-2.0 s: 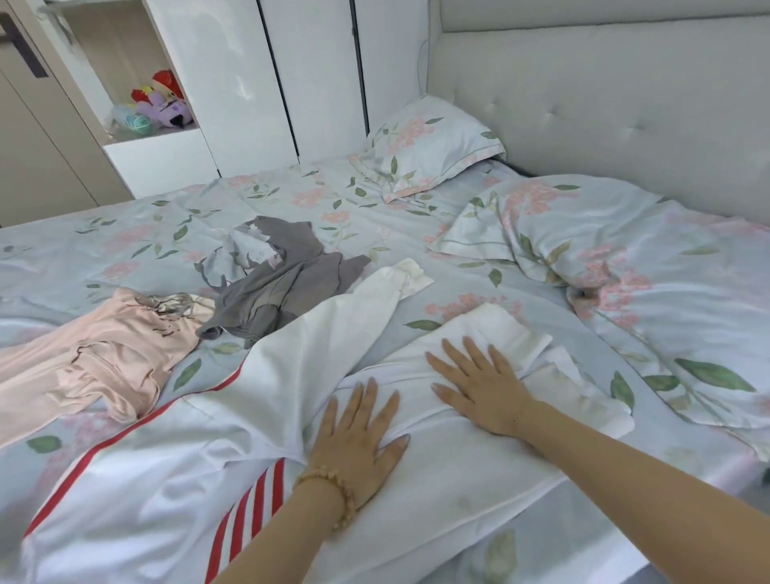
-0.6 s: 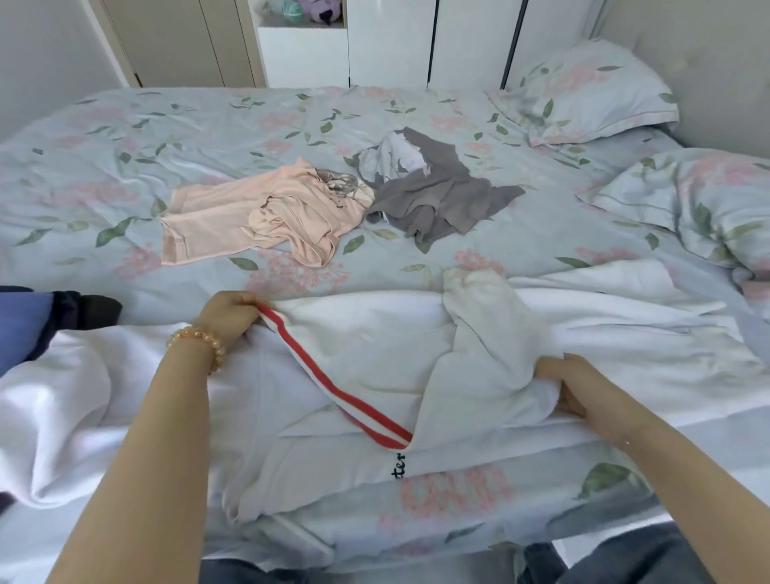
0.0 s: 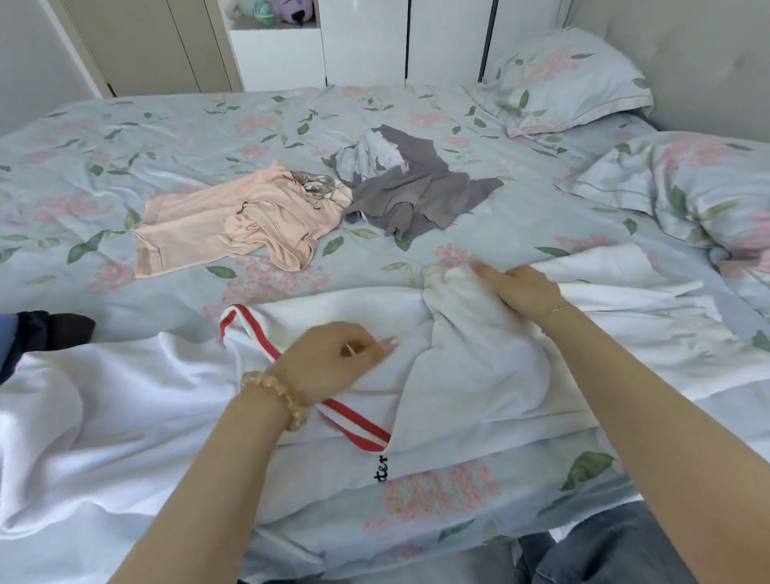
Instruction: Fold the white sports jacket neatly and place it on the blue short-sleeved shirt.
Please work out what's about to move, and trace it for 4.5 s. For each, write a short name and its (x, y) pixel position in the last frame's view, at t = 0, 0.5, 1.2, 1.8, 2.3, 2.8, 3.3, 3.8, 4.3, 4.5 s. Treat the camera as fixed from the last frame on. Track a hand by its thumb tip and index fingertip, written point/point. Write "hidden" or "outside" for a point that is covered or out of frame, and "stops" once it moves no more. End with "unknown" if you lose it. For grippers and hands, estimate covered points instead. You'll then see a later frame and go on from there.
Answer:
white sports jacket with red stripes: (379, 385) (369, 403) (378, 378) (388, 373) (418, 378) (421, 373) (433, 370) (382, 378) (403, 377) (397, 376)
left hand: (397, 344)/(377, 363) (427, 371)/(446, 348) (384, 325)/(380, 316) (355, 317)/(354, 290) (495, 367)/(479, 309) (491, 394)/(483, 315) (502, 389)/(491, 322) (333, 325)/(343, 320) (44, 487)/outside (1, 430)/(49, 451)
right hand: (473, 262)/(494, 297) (572, 207)/(550, 198) (631, 288)/(679, 284) (553, 298)/(545, 285) (608, 248)/(625, 261) (626, 247)/(636, 257) (541, 296)/(530, 266) (410, 375)/(391, 326) (337, 422)/(329, 357) (336, 428)/(332, 359)

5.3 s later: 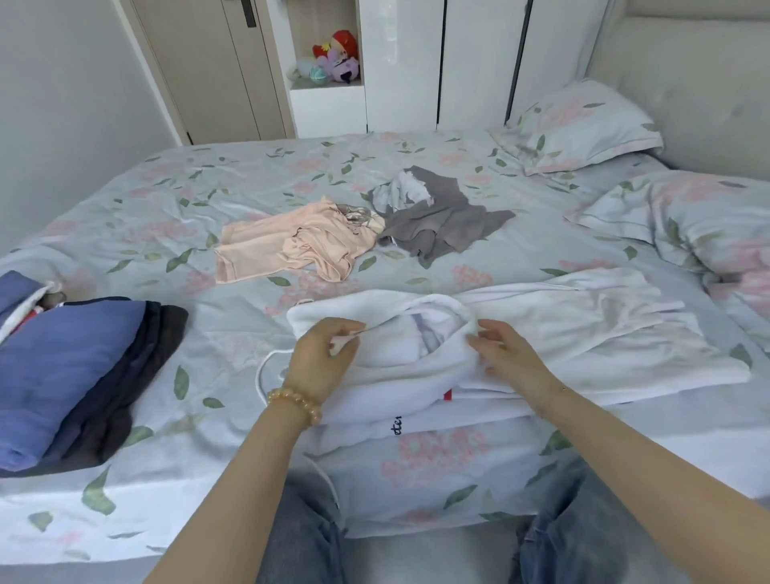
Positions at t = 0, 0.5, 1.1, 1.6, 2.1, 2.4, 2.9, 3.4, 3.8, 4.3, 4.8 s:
white sports jacket with red stripes: (493, 355) (475, 348) (487, 357) (491, 351) (490, 354) (500, 347) (598, 282) (615, 341) (606, 337) (487, 314) (428, 356)
left hand: (355, 339)/(364, 328) (363, 368)/(356, 361) (349, 353)/(368, 312) (391, 348)/(388, 324) (326, 344)/(310, 366) (349, 318)/(340, 330) (595, 162)/(589, 167) (577, 299)/(563, 288) (547, 282)/(510, 294) (448, 290)/(425, 288) (370, 385)/(356, 412)
right hand: (470, 334)/(475, 325) (470, 270)/(463, 266) (493, 331)/(490, 341) (427, 369)/(431, 333) (426, 415)/(416, 348) (358, 431)/(371, 346) (617, 252)/(601, 238) (697, 371)/(698, 374) (640, 333)/(658, 359) (528, 299)/(527, 280) (506, 353)/(531, 378)

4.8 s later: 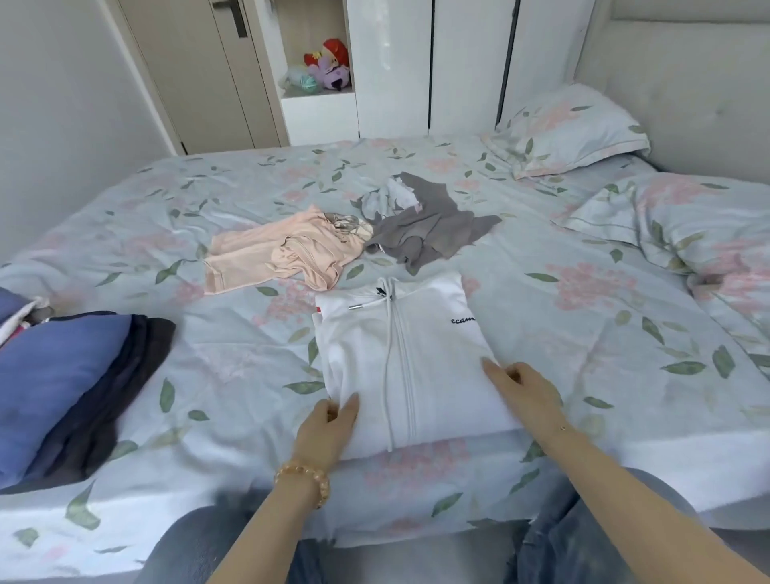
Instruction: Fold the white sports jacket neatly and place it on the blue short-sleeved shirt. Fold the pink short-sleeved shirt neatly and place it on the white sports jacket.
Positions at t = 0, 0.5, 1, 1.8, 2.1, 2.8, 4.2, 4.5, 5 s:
white sports jacket with red stripes: (409, 364) (408, 371) (410, 374) (144, 349) outside outside outside stops
left hand: (352, 394)/(338, 422) (333, 421)/(319, 433) (347, 335)/(351, 338) outside outside outside (154, 308)/(150, 270) (299, 320)/(294, 286) (354, 331)/(338, 306)
right hand: (487, 359)/(512, 385) (484, 366)/(503, 385) (437, 328)/(433, 331) (122, 289)/(123, 282) outside outside (194, 329)/(207, 288) (367, 335)/(362, 296) (402, 360)/(399, 327)

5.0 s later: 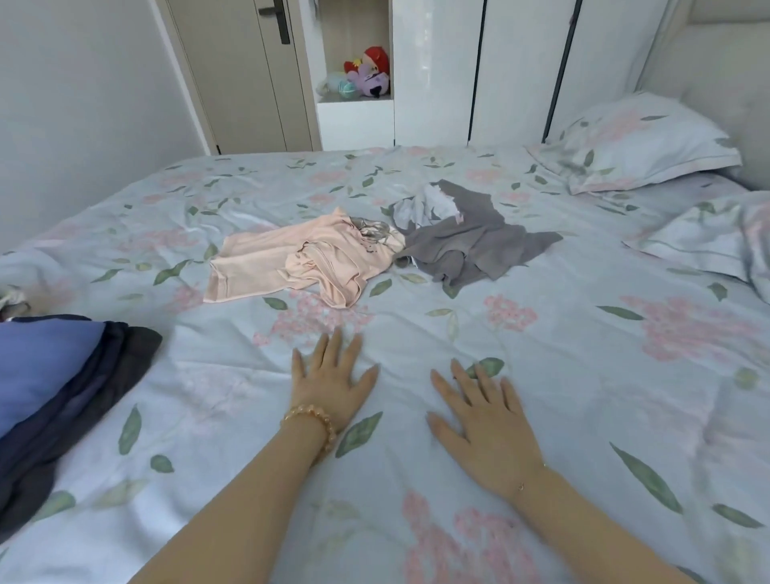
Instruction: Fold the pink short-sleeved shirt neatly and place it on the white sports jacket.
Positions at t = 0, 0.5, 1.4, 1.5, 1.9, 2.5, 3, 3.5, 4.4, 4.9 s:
pink short-sleeved shirt: (307, 259) (302, 258) (334, 327) (334, 326) (338, 322) (377, 353) (505, 227) (719, 75) (432, 407) (411, 424)
left hand: (375, 365)/(357, 330) (348, 302)/(344, 304) (422, 442)/(434, 440) (358, 398)/(369, 393) (324, 397)/(330, 378) (373, 354)/(363, 373) outside unknown
right hand: (440, 418)/(435, 367) (417, 379)/(424, 336) (485, 399)/(473, 415) (451, 415)/(461, 429) (430, 443)/(444, 401) (582, 415)/(557, 410) outside unknown

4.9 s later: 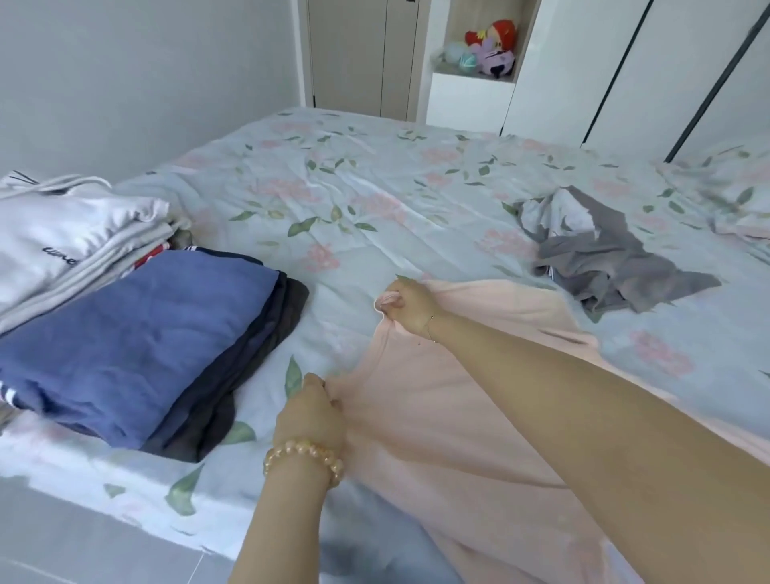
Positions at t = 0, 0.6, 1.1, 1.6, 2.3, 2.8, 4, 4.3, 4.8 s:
pink short-sleeved shirt: (493, 427) (532, 431) (555, 417) (660, 410) (589, 400) (710, 447) outside (759, 492) outside
left hand: (328, 397)/(324, 394) (585, 428)/(588, 396) (668, 432)/(660, 416) (710, 290)/(701, 300) outside outside outside outside outside
right hand: (380, 306)/(378, 305) (742, 439)/(719, 429) outside outside outside outside outside outside outside

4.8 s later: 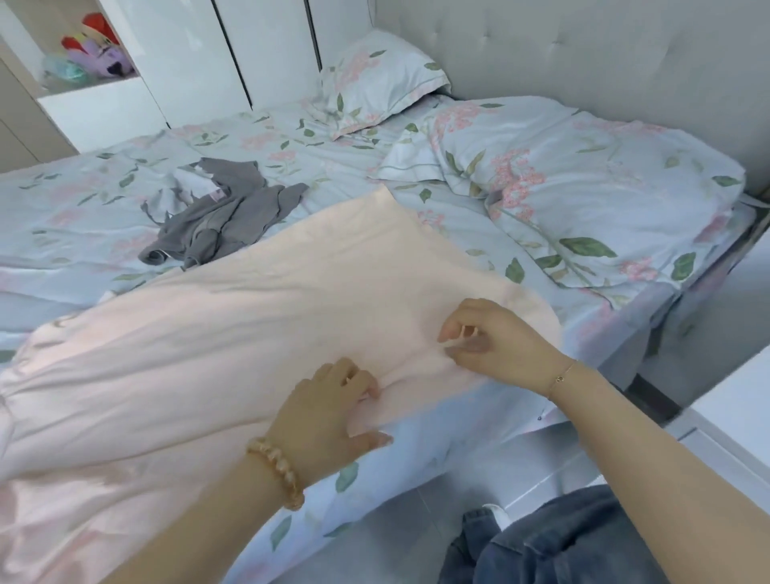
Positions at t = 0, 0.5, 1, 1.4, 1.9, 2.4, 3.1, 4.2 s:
pink short-sleeved shirt: (259, 355) (237, 377) (226, 369) (229, 336) (236, 332) (232, 342) (248, 333) (208, 362)
left hand: (387, 441)/(376, 403) (329, 438)/(327, 444) (303, 406)/(298, 415) (266, 314)/(261, 334) (288, 353)/(285, 324) (362, 357)/(347, 310) (372, 364)/(349, 310) (6, 525)/(28, 503)
right hand: (450, 353)/(441, 342) (533, 363)/(496, 334) (547, 317)/(537, 293) (470, 240)/(478, 253) (457, 251)/(467, 245) (442, 277)/(440, 259) (502, 275)/(503, 276) (163, 558)/(121, 529)

